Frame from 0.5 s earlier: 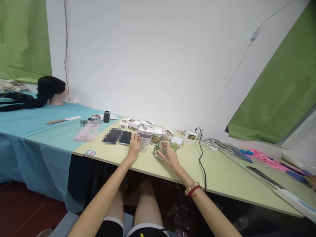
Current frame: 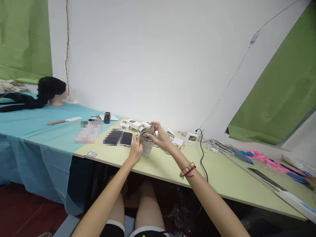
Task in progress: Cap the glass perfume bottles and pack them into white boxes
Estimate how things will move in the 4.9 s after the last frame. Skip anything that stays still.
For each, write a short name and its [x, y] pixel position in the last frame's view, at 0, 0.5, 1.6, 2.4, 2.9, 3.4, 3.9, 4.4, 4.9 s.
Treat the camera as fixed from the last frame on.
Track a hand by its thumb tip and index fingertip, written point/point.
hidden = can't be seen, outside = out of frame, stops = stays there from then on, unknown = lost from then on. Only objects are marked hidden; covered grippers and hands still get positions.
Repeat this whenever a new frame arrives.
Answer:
left hand: [142, 139]/[145, 137] [144, 140]/[143, 133] [143, 140]/[146, 135] [147, 142]/[147, 136] [143, 140]/[139, 135] [143, 139]/[139, 135] [142, 139]/[142, 134] [143, 140]/[145, 137] [148, 142]/[147, 138]
right hand: [149, 134]/[150, 125] [149, 137]/[150, 131] [149, 136]/[147, 133] [153, 138]/[151, 135] [155, 138]/[151, 135] [154, 138]/[149, 135] [155, 138]/[149, 134] [153, 140]/[150, 140] [152, 142]/[150, 140]

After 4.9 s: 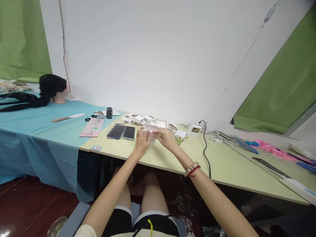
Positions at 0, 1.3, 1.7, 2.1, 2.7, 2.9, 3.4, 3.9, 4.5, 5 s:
white printed perfume box: [150, 137] [156, 138] [155, 140] [155, 139] [155, 140] [155, 140] [156, 142] [157, 142] [160, 141] [203, 129]
left hand: [151, 136]/[150, 132] [155, 139]/[155, 137] [155, 139]/[155, 136] [154, 138]/[154, 133] [154, 138]/[154, 135] [154, 138]/[155, 135] [153, 138]/[154, 134] [154, 138]/[154, 130] [143, 133]/[144, 131] [156, 140]/[156, 141]
right hand: [154, 135]/[153, 133] [161, 137]/[165, 130] [161, 137]/[161, 137] [163, 136]/[160, 132] [164, 137]/[161, 133] [163, 136]/[161, 134] [155, 133]/[152, 133] [156, 140]/[154, 131] [158, 144]/[161, 127] [198, 124]/[210, 123]

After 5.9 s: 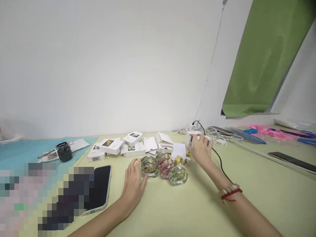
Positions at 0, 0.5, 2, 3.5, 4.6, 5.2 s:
glass perfume bottle: [150, 167] [148, 168] [149, 183] [147, 181] stops
small gold collar ring: hidden [182, 159] [146, 172] stops
gold bottle cap: hidden hidden [173, 158] hidden [184, 155] [187, 150]
left hand: [145, 173]/[143, 159] [146, 173]/[148, 163] [142, 185]/[146, 174] [140, 183]/[145, 171] [141, 186]/[143, 166] [141, 183]/[145, 172]
right hand: [192, 145]/[193, 137] [186, 165]/[183, 165] [146, 177]/[146, 170] [171, 155]/[165, 151] [180, 155]/[182, 157] [186, 151]/[183, 147]

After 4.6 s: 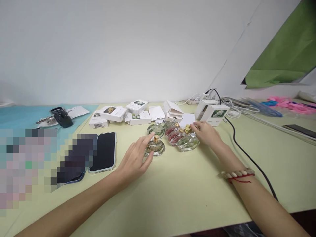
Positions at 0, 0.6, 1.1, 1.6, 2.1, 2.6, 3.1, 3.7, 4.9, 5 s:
glass perfume bottle: [155, 147] [156, 148] [161, 156] [160, 155] [156, 153] [159, 149] [164, 151] [167, 150] [169, 137] [169, 137]
small gold collar ring: [156, 140] [156, 139] [162, 147] hidden hidden hidden hidden hidden hidden hidden
gold bottle cap: [195, 126] [201, 121] [164, 140] [162, 147] [160, 143] [159, 140] [160, 140] [161, 143] [167, 131] [167, 131]
plain white cardboard box insert: [173, 109] [173, 109] [173, 109] [173, 109] [173, 109] [173, 109] [173, 109] [175, 111] [143, 152] [142, 149]
left hand: [151, 153]/[154, 134] [151, 151]/[154, 140] [156, 157]/[161, 146] [156, 157]/[158, 148] [152, 162]/[154, 144] [136, 143]/[140, 129] [158, 113]/[158, 110] [177, 105]/[176, 106] [128, 144]/[131, 146] [128, 141]/[132, 139]
right hand: [193, 125]/[192, 128] [201, 121]/[198, 117] [169, 135]/[159, 130] [163, 142]/[154, 142] [153, 151]/[151, 136] [153, 159]/[149, 135] [156, 157]/[154, 132] [157, 154]/[155, 141] [157, 163]/[158, 138] [155, 159]/[154, 139]

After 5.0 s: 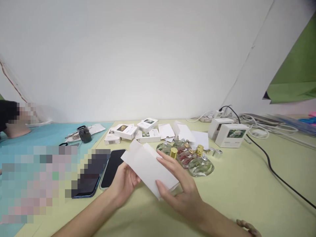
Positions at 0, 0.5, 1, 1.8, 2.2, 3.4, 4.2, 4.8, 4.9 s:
plain white cardboard box insert: [150, 170] [155, 182] [143, 177] [160, 190] [161, 197] [164, 194] [165, 178] [152, 201] [147, 206]
left hand: [136, 160]/[140, 159] [142, 171]/[144, 154] [139, 164]/[151, 162] [157, 189]/[169, 186] [157, 186]/[167, 187] [165, 201]/[166, 186] [154, 160]/[153, 151] [160, 163]/[164, 171] [158, 166]/[163, 173]
right hand: [161, 181]/[159, 159] [152, 211]/[149, 164] [151, 224]/[141, 177] [161, 185]/[161, 152] [160, 202]/[149, 165] unknown

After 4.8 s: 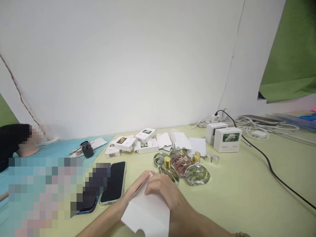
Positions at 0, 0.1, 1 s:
plain white cardboard box insert: [147, 212] [142, 217] [136, 224]
left hand: [152, 172]/[157, 180] [150, 176]/[156, 182] [149, 182]/[147, 194]
right hand: [149, 224]/[145, 195] outside/[136, 201] outside/[136, 211]

